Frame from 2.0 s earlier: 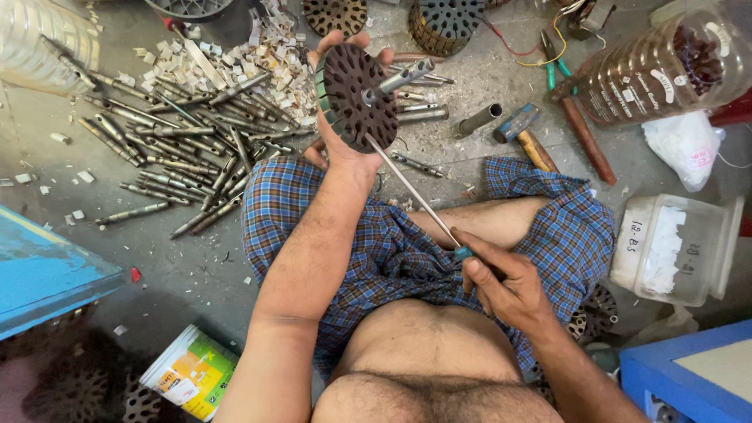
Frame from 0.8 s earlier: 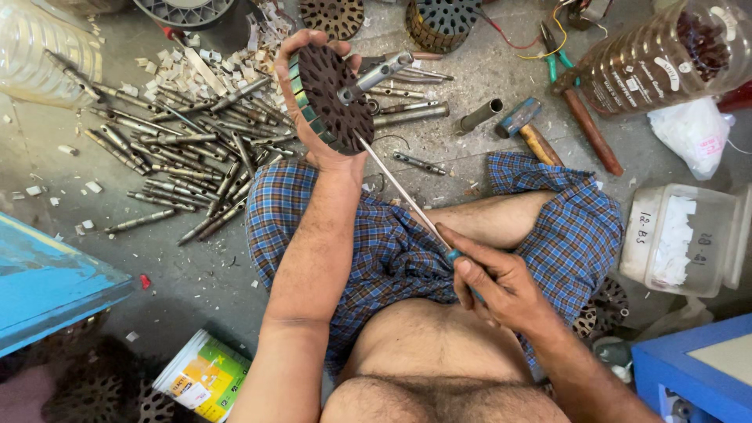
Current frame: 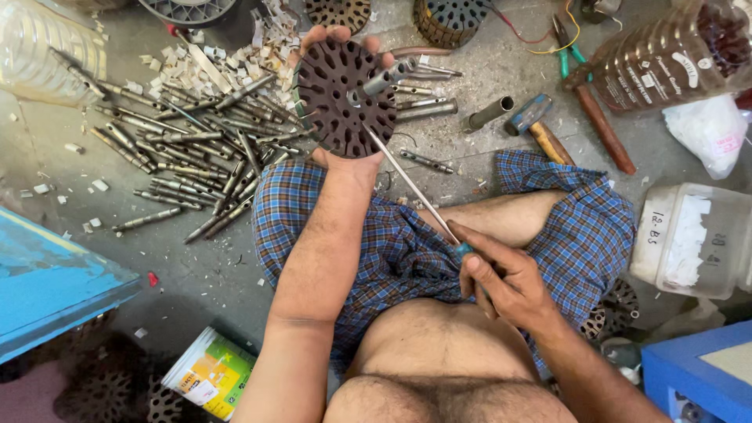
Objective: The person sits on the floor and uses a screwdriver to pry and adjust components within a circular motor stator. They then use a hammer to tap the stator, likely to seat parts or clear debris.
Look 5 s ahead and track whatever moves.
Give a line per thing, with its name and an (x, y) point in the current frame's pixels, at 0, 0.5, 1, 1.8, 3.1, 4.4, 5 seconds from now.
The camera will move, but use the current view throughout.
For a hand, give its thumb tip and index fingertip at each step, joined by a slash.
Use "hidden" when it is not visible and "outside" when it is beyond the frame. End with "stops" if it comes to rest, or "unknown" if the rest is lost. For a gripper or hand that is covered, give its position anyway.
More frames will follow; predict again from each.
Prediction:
dark round slotted motor stator with steel shaft: (344, 99) (346, 94) (338, 92) (335, 93) (358, 75) (363, 75) (367, 84)
long screwdriver with blue handle: (431, 210) (432, 212) (422, 210) (420, 211) (436, 193) (429, 191) (445, 202)
left hand: (316, 157)/(321, 45) (293, 61)/(326, 40) (295, 56)/(317, 41) (276, 60)/(305, 38) (277, 68)/(337, 16) (303, 92)/(330, 21) (298, 86)/(336, 25)
right hand: (470, 260)/(454, 227) (467, 263)/(458, 231) (449, 265)/(445, 230) (451, 263)/(439, 229) (456, 247)/(457, 212) (442, 235)/(425, 214) (459, 237)/(431, 219)

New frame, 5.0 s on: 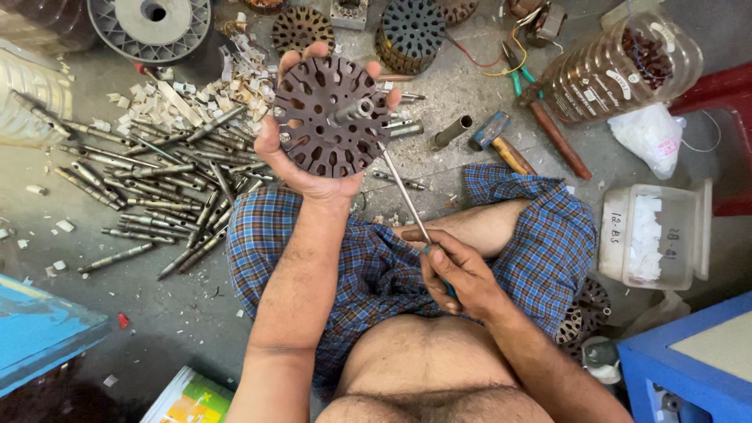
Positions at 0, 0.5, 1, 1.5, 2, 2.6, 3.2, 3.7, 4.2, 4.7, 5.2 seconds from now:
dark round slotted motor stator with steel shaft: (330, 118) (338, 115) (342, 115) (341, 115) (351, 119) (361, 130) (364, 136) (371, 131) (385, 138) (361, 127) (375, 125)
long screwdriver with blue handle: (417, 220) (419, 222) (410, 211) (407, 204) (404, 210) (405, 208) (412, 200) (420, 204) (422, 190) (416, 208) (443, 172)
left hand: (264, 123)/(297, 66) (269, 118)/(304, 58) (291, 135)/(310, 70) (295, 140)/(308, 76) (317, 143)/(316, 80) (350, 162)/(333, 91) (357, 168)/(334, 103) (349, 155)/(342, 92) (388, 158)/(363, 101) (313, 138)/(332, 83) (347, 131)/(341, 83)
right hand: (434, 252)/(406, 236) (439, 255)/(411, 238) (414, 250)/(410, 221) (413, 243)/(413, 223) (408, 242)/(397, 242) (415, 239)/(406, 258) (414, 224)/(419, 220) (418, 224)/(416, 242) (421, 201)/(430, 205) (425, 225)/(420, 253) (443, 177)/(456, 179)

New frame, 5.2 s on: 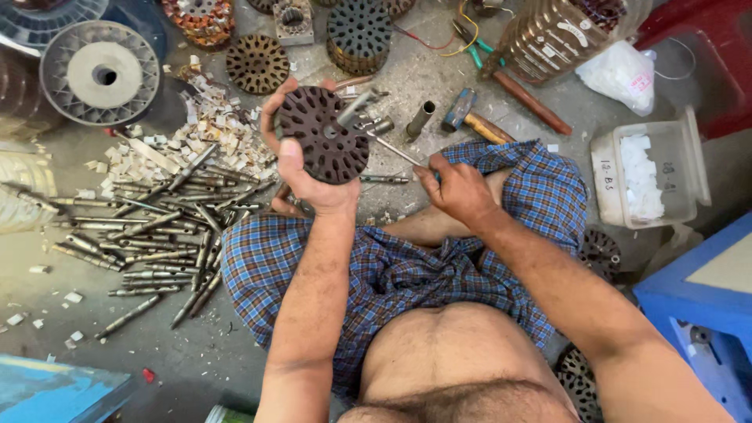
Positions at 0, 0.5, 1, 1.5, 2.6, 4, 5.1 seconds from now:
dark round slotted motor stator with steel shaft: (323, 134) (332, 134) (346, 143) (347, 141) (344, 132) (369, 144) (386, 151)
long screwdriver with blue handle: (415, 162) (420, 196) (424, 209) (435, 200) (425, 215) (429, 219) (438, 215)
left hand: (295, 146)/(281, 102) (275, 134)/(303, 92) (289, 133)/(328, 93) (290, 121)/(333, 92) (287, 129)/(329, 76) (338, 166)/(347, 95) (366, 182)/(364, 105)
right hand: (415, 167)/(430, 165) (428, 204)/(436, 234) (437, 218)/(435, 250) (447, 213)/(456, 246) (429, 234)/(426, 236) (432, 232)/(435, 262) (440, 227)/(440, 254)

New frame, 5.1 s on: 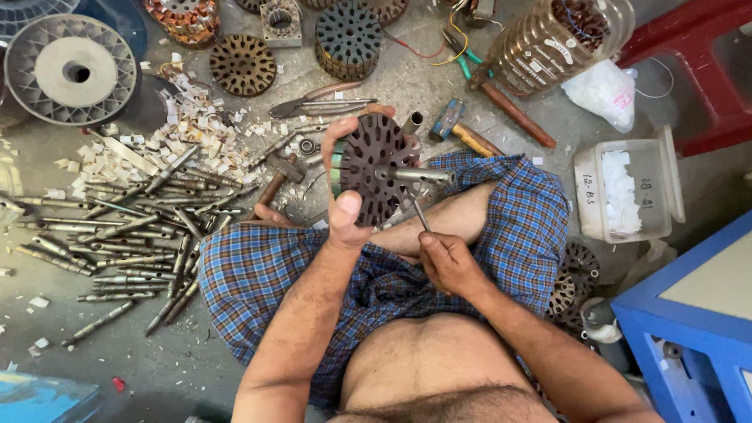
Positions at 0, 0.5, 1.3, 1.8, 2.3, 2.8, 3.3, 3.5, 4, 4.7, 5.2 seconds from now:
dark round slotted motor stator with steel shaft: (374, 170) (373, 163) (345, 147) (347, 158) (349, 159) (348, 147) (336, 153) (337, 153) (344, 154) (370, 157) (376, 161)
long screwdriver with blue handle: (425, 227) (429, 225) (425, 249) (430, 230) (421, 228) (420, 225) (422, 246) (422, 242) (421, 238) (431, 227) (433, 226)
left hand: (353, 202)/(352, 122) (363, 182)/(355, 117) (275, 148)/(315, 82) (286, 146)/(332, 100) (291, 141)/(339, 101) (288, 142)/(331, 93) (269, 138)/(320, 91) (268, 142)/(322, 92) (294, 150)/(338, 92) (349, 158)/(360, 104) (363, 168)/(362, 112)
right hand: (427, 240)/(427, 267) (429, 232)/(437, 268) (452, 264)/(408, 262) (433, 243)/(435, 243) (427, 242)/(427, 238) (426, 240)/(424, 270) (447, 277)/(410, 242) (451, 257)/(416, 234) (425, 255)/(420, 270) (430, 238)/(431, 254) (428, 237)/(430, 259)

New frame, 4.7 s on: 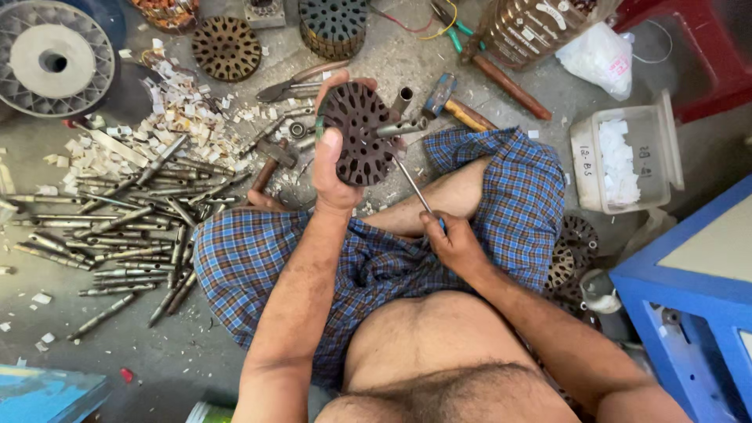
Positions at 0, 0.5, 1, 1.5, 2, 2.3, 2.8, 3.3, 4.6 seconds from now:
long screwdriver with blue handle: (425, 206) (428, 205) (428, 212) (446, 176) (440, 208) (431, 215) (424, 206) (430, 207) (418, 211)
left hand: (332, 135)/(343, 78) (348, 145)/(346, 87) (334, 148)/(343, 80) (348, 126)/(338, 83) (270, 108)/(355, 62) (294, 130)/(332, 63) (287, 123)/(343, 68) (291, 120)/(351, 72) (323, 143)/(353, 76)
right hand: (424, 217)/(426, 234) (423, 216)/(426, 238) (432, 224)/(443, 254) (444, 194)/(470, 189) (475, 217)/(447, 256) (455, 222)/(427, 259) (427, 225)/(427, 241) (429, 224)/(432, 231) (422, 219)/(430, 258)

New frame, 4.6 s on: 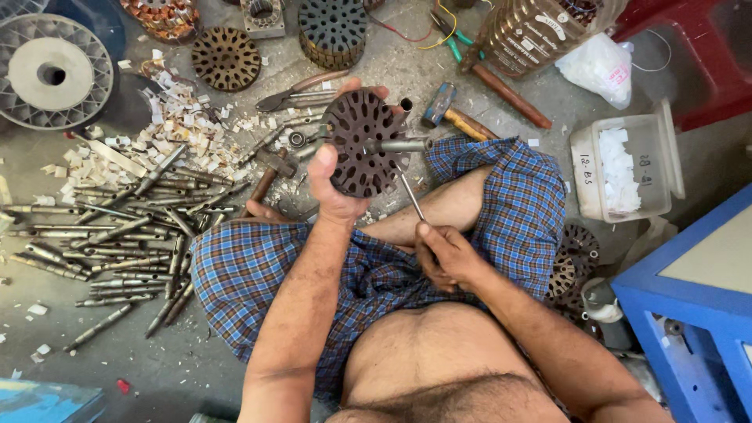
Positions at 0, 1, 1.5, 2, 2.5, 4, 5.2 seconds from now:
dark round slotted motor stator with steel shaft: (362, 143) (373, 148) (396, 139) (362, 153) (380, 134) (350, 152) (361, 151)
long screwdriver with blue handle: (421, 216) (421, 202) (420, 198) (418, 214) (411, 193) (421, 240) (457, 238)
left hand: (327, 150)/(356, 82) (364, 152)/(358, 92) (406, 145)/(380, 97) (334, 155)/(353, 93) (385, 131)/(362, 87) (281, 146)/(356, 88) (328, 150)/(356, 82)
right hand: (425, 224)/(432, 264) (408, 221)/(419, 236) (409, 210)/(413, 220) (413, 231)/(420, 249) (400, 204)/(406, 212) (446, 254)/(411, 258) (467, 264)/(440, 247)

